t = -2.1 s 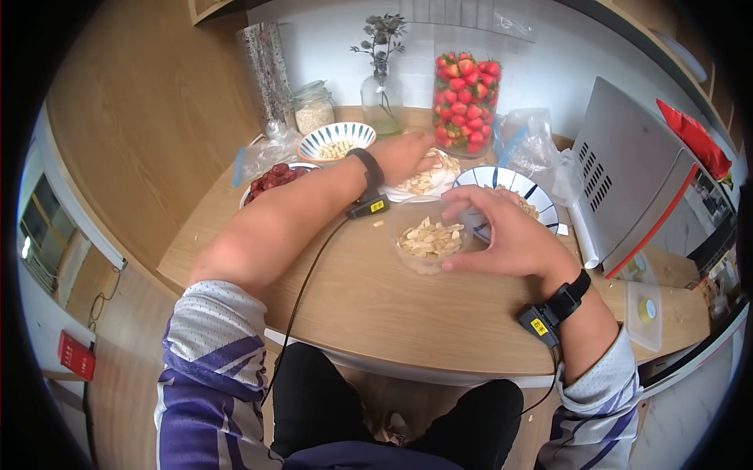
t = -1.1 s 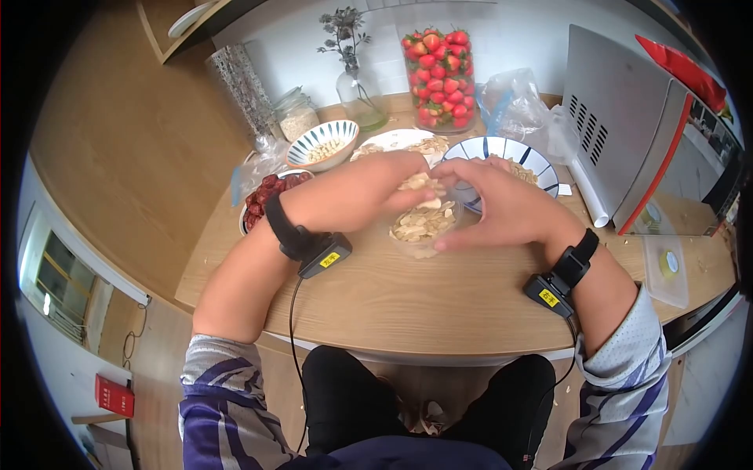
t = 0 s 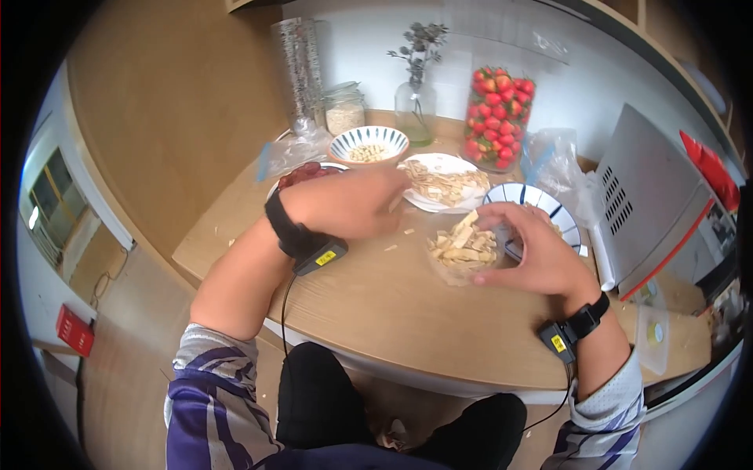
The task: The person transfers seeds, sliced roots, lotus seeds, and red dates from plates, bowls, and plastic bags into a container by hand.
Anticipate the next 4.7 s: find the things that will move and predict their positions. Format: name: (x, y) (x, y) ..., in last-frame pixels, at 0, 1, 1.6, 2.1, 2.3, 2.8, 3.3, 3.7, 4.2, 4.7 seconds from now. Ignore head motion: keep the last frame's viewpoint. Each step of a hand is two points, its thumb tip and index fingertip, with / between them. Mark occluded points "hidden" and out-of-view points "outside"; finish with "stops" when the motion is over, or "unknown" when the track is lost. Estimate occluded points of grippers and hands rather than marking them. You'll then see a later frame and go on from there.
left hand: (403, 223)/(405, 189) (418, 239)/(406, 209) (430, 222)/(417, 186) (431, 222)/(426, 201) (432, 223)/(423, 203) (410, 226)/(412, 211) (421, 238)/(420, 225) (401, 234)/(416, 221) (406, 230)/(408, 218) (401, 220)/(404, 214)

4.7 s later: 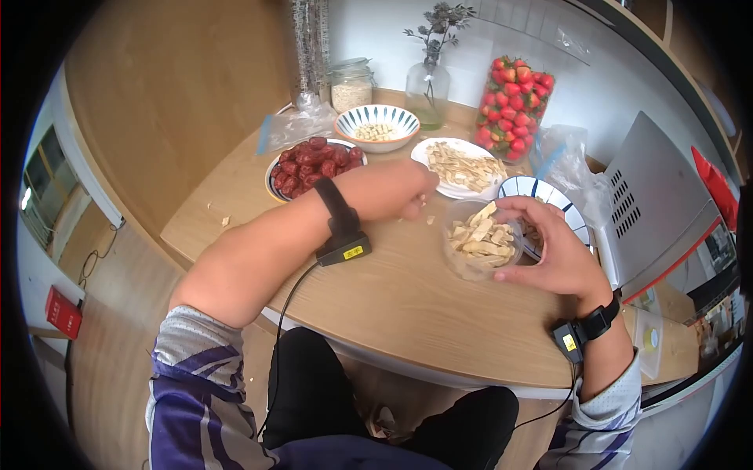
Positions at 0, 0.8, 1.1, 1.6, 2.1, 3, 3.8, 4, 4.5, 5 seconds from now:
left hand: (412, 205)/(416, 199) (450, 180)/(452, 172) (398, 222)/(409, 198) (409, 208)/(406, 201) (414, 173)/(415, 166) (418, 210)/(422, 201) (406, 194)/(432, 183) (411, 196)/(427, 188) (421, 212)/(433, 206) (425, 222)/(428, 213)

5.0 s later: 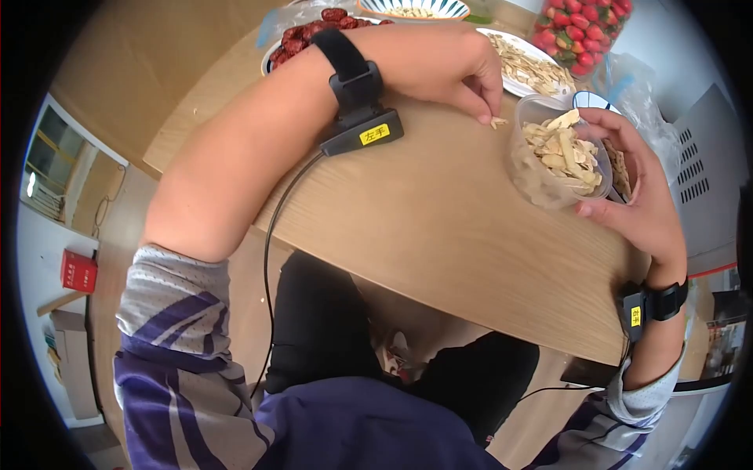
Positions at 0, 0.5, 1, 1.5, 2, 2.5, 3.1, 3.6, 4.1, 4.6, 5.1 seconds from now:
clear zip bag with blue seal: (633, 92) (633, 92) (633, 92) (633, 92) (633, 92) (633, 92) (635, 97) (665, 67) (568, 17) (548, 23) (559, 74)
left hand: (484, 121)/(487, 110) (493, 107)/(486, 104) (473, 104)/(456, 99) (550, 83)/(547, 88) (509, 136)/(502, 126) (570, 82)/(568, 83) (564, 82)/(563, 83) (556, 50)/(559, 1) outside outside unknown
right hand: (573, 211)/(583, 113) (571, 212)/(580, 112) (571, 210)/(582, 111) (573, 212)/(581, 111) (577, 215)/(588, 116) (587, 227)/(594, 117) (665, 172)/(662, 153) (714, 126)/(712, 121) (639, 107)/(654, 81) (606, 62)/(607, 30) (623, 68)/(605, 34)

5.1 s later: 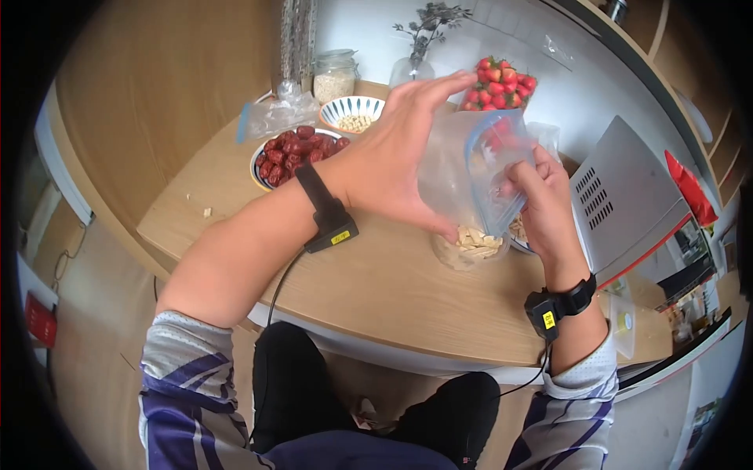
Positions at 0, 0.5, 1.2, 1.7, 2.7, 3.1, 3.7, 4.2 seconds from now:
clear zip bag with blue seal: (468, 170) (429, 156) (419, 211) (412, 181) (425, 182) (434, 175) (422, 176) (420, 173)
left hand: (449, 228)/(474, 78) (422, 191)/(452, 95) (429, 245)/(462, 170) (405, 199)/(436, 136) (424, 215)/(428, 113) (411, 205)/(425, 110) (399, 206)/(431, 111) (401, 201)/(429, 111)
right hand: (508, 164)/(499, 138) (500, 208)/(503, 172) (492, 259)/(483, 229) (499, 227)/(491, 210) (442, 154)/(434, 149) (475, 249)/(483, 228) (472, 245)/(476, 227) (485, 232)/(484, 215)

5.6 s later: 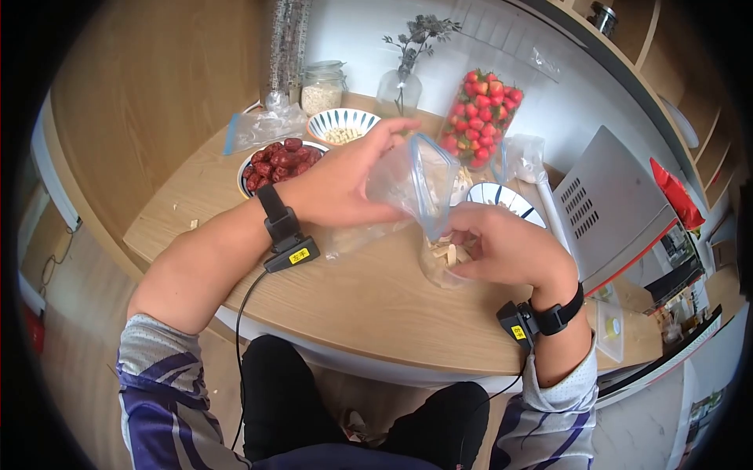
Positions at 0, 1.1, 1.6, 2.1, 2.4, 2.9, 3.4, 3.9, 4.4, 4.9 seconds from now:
clear zip bag with blue seal: (402, 190) (407, 199) (387, 166) (395, 180) (399, 185) (399, 186) (399, 188) (399, 192) (402, 189) (404, 189)
pinch of pale root slices: (452, 249) (473, 171) hidden hidden hidden hidden hidden hidden hidden hidden
pinch of pale root slices: hidden hidden hidden (447, 251) (447, 253) (456, 254) (476, 225) (445, 166) hidden hidden
left hand: (394, 216)/(419, 125) (395, 218)/(425, 133) (380, 132)/(400, 116) (390, 160)/(406, 113) (393, 171)/(409, 120) (391, 174)/(413, 120) (392, 176)/(414, 121) (405, 204)/(428, 130) (401, 191)/(415, 127) (403, 192)/(420, 130)
right hand: (454, 274)/(445, 241) (451, 181)/(447, 163) (482, 210)/(470, 196) (450, 269)/(440, 238) (453, 268)/(443, 241) (461, 266)/(449, 243) (475, 240)/(469, 215) (448, 173)/(447, 144) (492, 203)/(487, 198) (456, 281)/(442, 252)

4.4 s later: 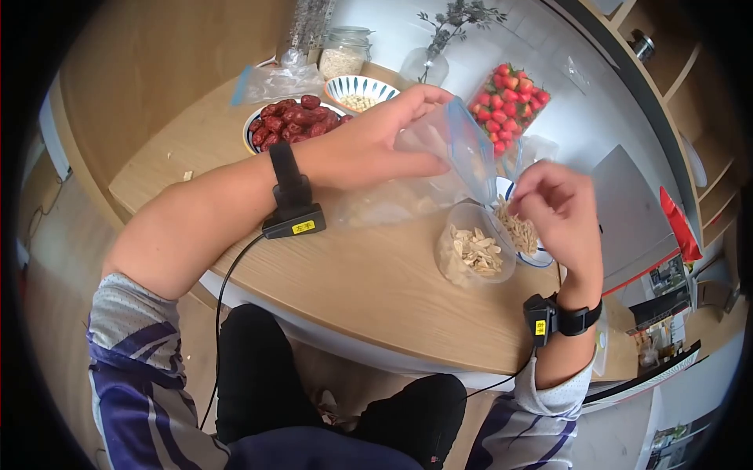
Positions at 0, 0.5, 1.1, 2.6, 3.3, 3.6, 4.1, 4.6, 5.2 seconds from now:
pinch of pale root slices: hidden hidden hidden hidden (475, 248) (475, 248) (477, 253) (496, 234) hidden
right hand: (517, 198)/(514, 193) (469, 273)/(458, 240) (482, 257)/(470, 238) (530, 178)/(520, 167) (479, 264)/(471, 232) (477, 267)/(475, 239) (485, 266)/(481, 246) (499, 244)/(495, 229) (459, 175)/(460, 160)

